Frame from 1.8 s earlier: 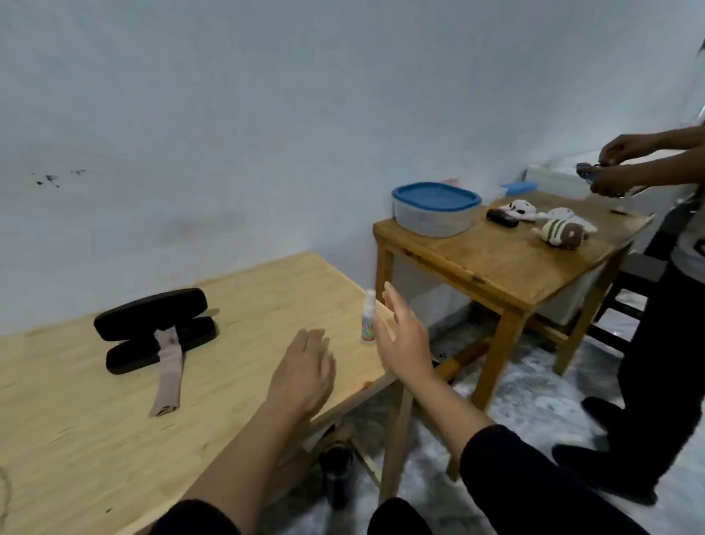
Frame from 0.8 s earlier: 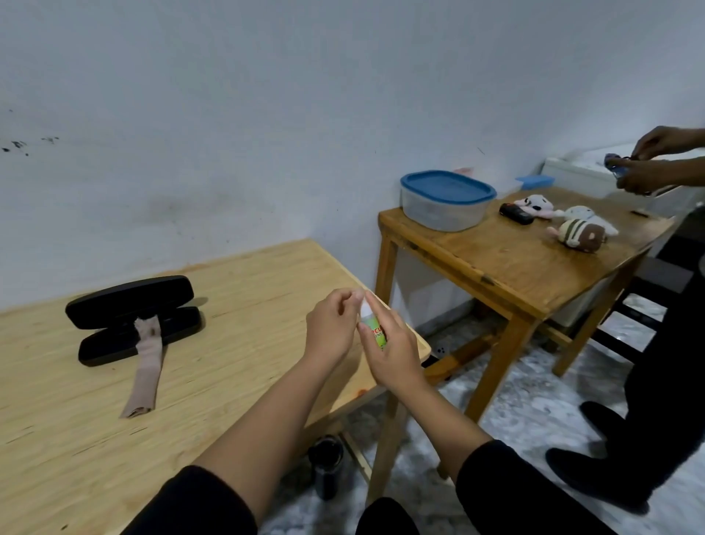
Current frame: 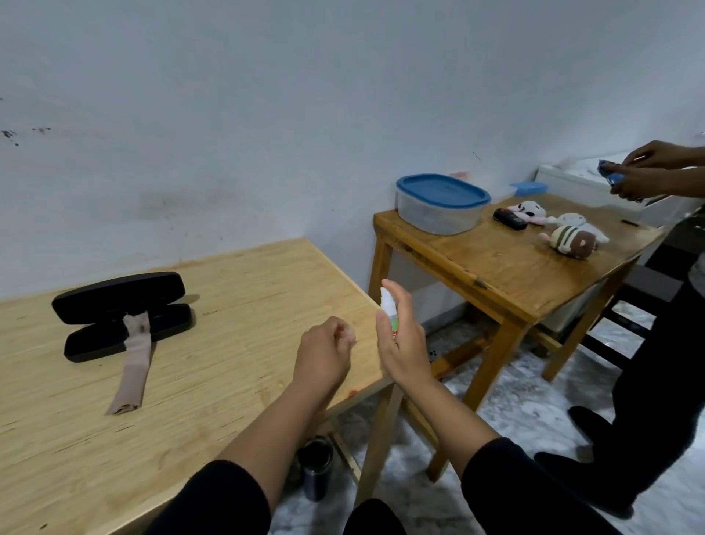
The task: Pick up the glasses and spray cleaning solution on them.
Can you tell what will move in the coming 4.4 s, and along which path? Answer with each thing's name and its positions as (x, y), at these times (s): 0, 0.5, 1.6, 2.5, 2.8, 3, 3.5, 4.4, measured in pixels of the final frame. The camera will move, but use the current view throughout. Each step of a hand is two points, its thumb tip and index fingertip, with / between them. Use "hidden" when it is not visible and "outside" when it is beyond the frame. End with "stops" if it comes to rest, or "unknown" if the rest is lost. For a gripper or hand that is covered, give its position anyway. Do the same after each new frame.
small white spray bottle with colorful label: (390, 313) (371, 297) outside outside outside outside outside (10, 392)
left hand: (352, 336)/(351, 332) (320, 310)/(307, 295) outside outside outside outside outside outside
right hand: (380, 309)/(381, 280) (359, 292)/(361, 261) outside outside outside outside outside outside

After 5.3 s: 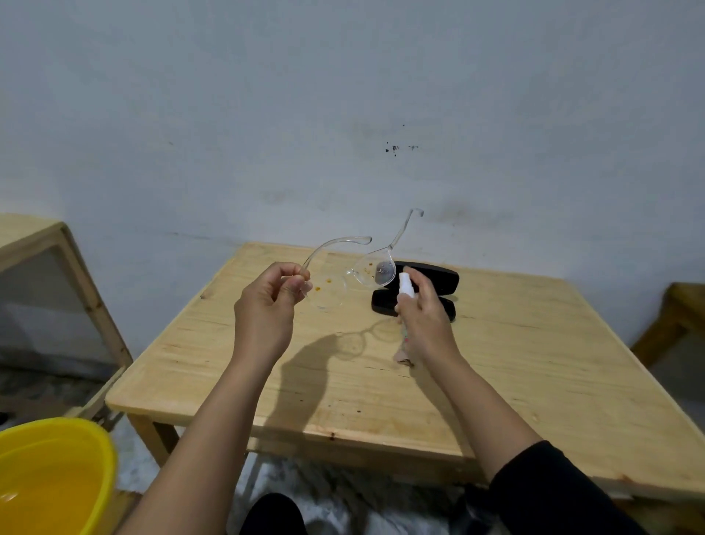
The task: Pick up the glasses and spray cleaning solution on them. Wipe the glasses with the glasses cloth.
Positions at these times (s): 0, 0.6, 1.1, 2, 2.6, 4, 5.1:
small white spray bottle with colorful label: (405, 300) (653, 339) outside (701, 428) stops
clear-framed glasses: (350, 275) (511, 298) (600, 327) (579, 317) (390, 278) (333, 282) (365, 307)
beige glasses cloth: (403, 351) (403, 351) (403, 351) (403, 351) (403, 351) (409, 338) (411, 320)
left hand: (296, 275)/(309, 276) (456, 287)/(472, 294) (532, 311)/(564, 317) (519, 302)/(537, 308) (343, 280)/(354, 281) (294, 285)/(303, 285) (323, 305)/(332, 304)
right hand: (401, 294)/(402, 264) (650, 328)/(668, 296) outside outside (484, 314)/(490, 290) (405, 302)/(403, 314) (417, 316)/(415, 324)

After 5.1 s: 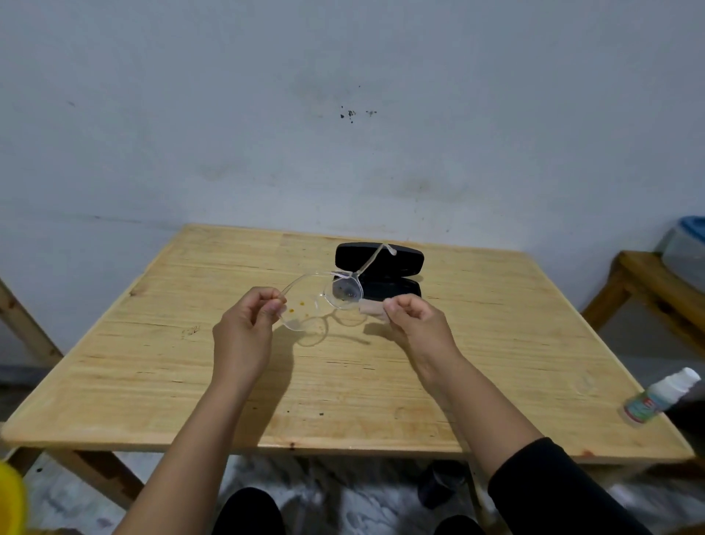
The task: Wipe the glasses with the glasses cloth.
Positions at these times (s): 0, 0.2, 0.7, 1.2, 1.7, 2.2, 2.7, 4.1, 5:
clear-framed glasses: (323, 298) (348, 306) (371, 309) (362, 303) (378, 297) (358, 293) (345, 285) (347, 282) (366, 274)
beige glasses cloth: (374, 309) (378, 297) (387, 300) (379, 299) (393, 284) (367, 299) (377, 294) (371, 287) (381, 274)
left hand: (275, 298)/(285, 298) (301, 306)/(312, 306) (319, 303)/(332, 306) (307, 291)/(323, 287) (326, 292)/(340, 283) (308, 287)/(321, 278) (286, 280)/(304, 271) (287, 274)/(305, 269) (300, 278)/(320, 271)
right hand: (381, 304)/(379, 312) (389, 297)/(389, 300) (396, 293)/(401, 288) (388, 296)/(389, 296) (401, 285)/(404, 280) (374, 304)/(371, 302) (390, 291)/(389, 288) (382, 291)/(381, 282) (391, 274)/(379, 265)

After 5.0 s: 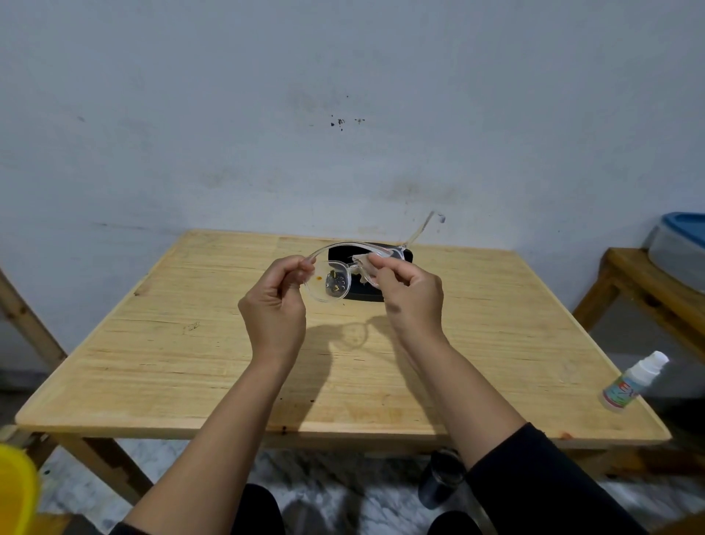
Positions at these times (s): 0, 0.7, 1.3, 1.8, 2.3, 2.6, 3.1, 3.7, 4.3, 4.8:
clear-framed glasses: (352, 268) (332, 272) (358, 273) (354, 260) (342, 264) (352, 268) (338, 269) (322, 270) (328, 261) (327, 261)
beige glasses cloth: (366, 267) (364, 296) (384, 264) (358, 261) (376, 259) (374, 262) (348, 279) (356, 280) (310, 279) (318, 282)
left hand: (292, 273)/(309, 265) (273, 267)/(289, 256) (294, 281)/(312, 273) (293, 272)/(308, 262) (277, 274)/(296, 260) (288, 280)/(304, 270) (280, 275)/(293, 263) (264, 273)/(274, 260) (282, 277)/(289, 267) (274, 279)/(281, 267)
right hand: (376, 267)/(363, 258) (372, 288)/(361, 295) (382, 269)/(389, 261) (369, 262)/(363, 250) (387, 265)/(378, 249) (375, 256)/(377, 244) (360, 273)/(347, 265) (374, 278)/(364, 276) (316, 282)/(310, 266) (326, 279)/(326, 273)

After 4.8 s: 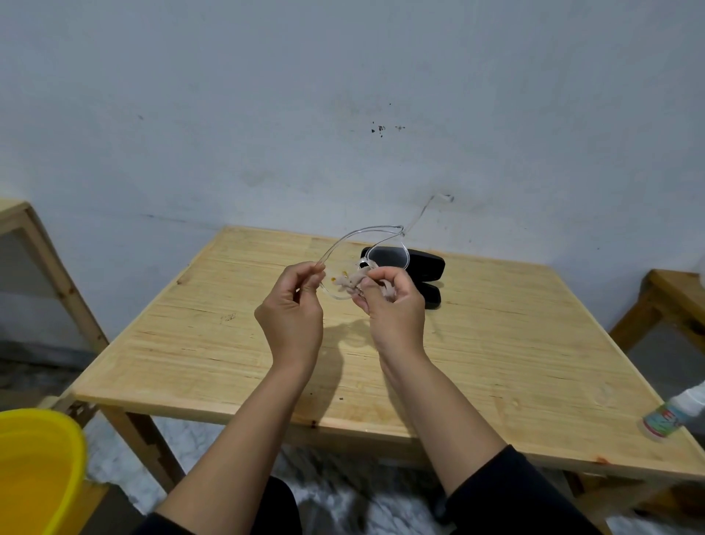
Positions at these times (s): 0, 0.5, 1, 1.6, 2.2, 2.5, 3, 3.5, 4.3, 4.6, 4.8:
clear-framed glasses: (365, 263) (373, 273) (380, 267) (377, 277) (385, 262) (387, 264) (376, 262) (382, 258) (388, 263) (388, 268) (385, 270)
beige glasses cloth: (355, 282) (350, 286) (356, 278) (339, 287) (352, 268) (349, 280) (340, 285) (353, 269) (355, 271) (353, 274) (350, 280)
left hand: (313, 277)/(321, 265) (325, 286)/(333, 277) (335, 286)/(343, 277) (323, 282)/(332, 272) (331, 279)/(342, 270) (333, 278)/(342, 263) (318, 274)/(328, 262) (328, 273)/(336, 263) (331, 273)/(341, 266) stops
right hand: (363, 280)/(364, 275) (356, 284)/(356, 273) (362, 279)/(361, 267) (334, 295)/(334, 297) (356, 280)/(353, 261) (354, 287)/(340, 272) (358, 287)/(342, 294) (371, 281)/(358, 263) (368, 272)/(362, 256) (367, 278)/(360, 259) (362, 287)/(354, 265)

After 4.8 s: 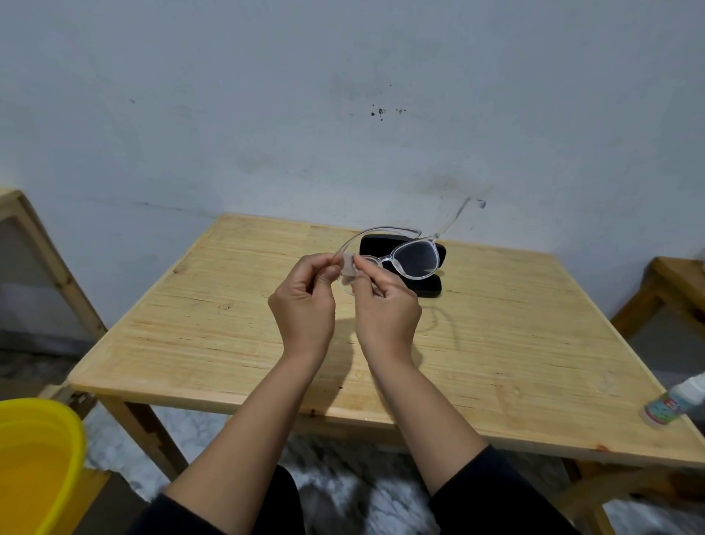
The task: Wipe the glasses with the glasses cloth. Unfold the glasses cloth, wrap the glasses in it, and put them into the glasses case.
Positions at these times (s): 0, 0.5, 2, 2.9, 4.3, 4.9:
clear-framed glasses: (386, 258) (376, 263) (348, 249) (237, 284) (256, 285) (256, 285)
beige glasses cloth: (349, 268) (332, 276) (320, 281) (338, 312) (391, 314) (414, 303)
left hand: (331, 266)/(340, 256) (317, 264)/(326, 253) (294, 263)/(299, 250) (187, 301)/(197, 287) (388, 285)/(392, 279) (404, 272)/(409, 262)
right hand: (361, 275)/(353, 253) (332, 280)/(327, 279) (323, 278)/(318, 269) (342, 310)/(342, 301) (410, 304)/(412, 291) (420, 275)/(416, 278)

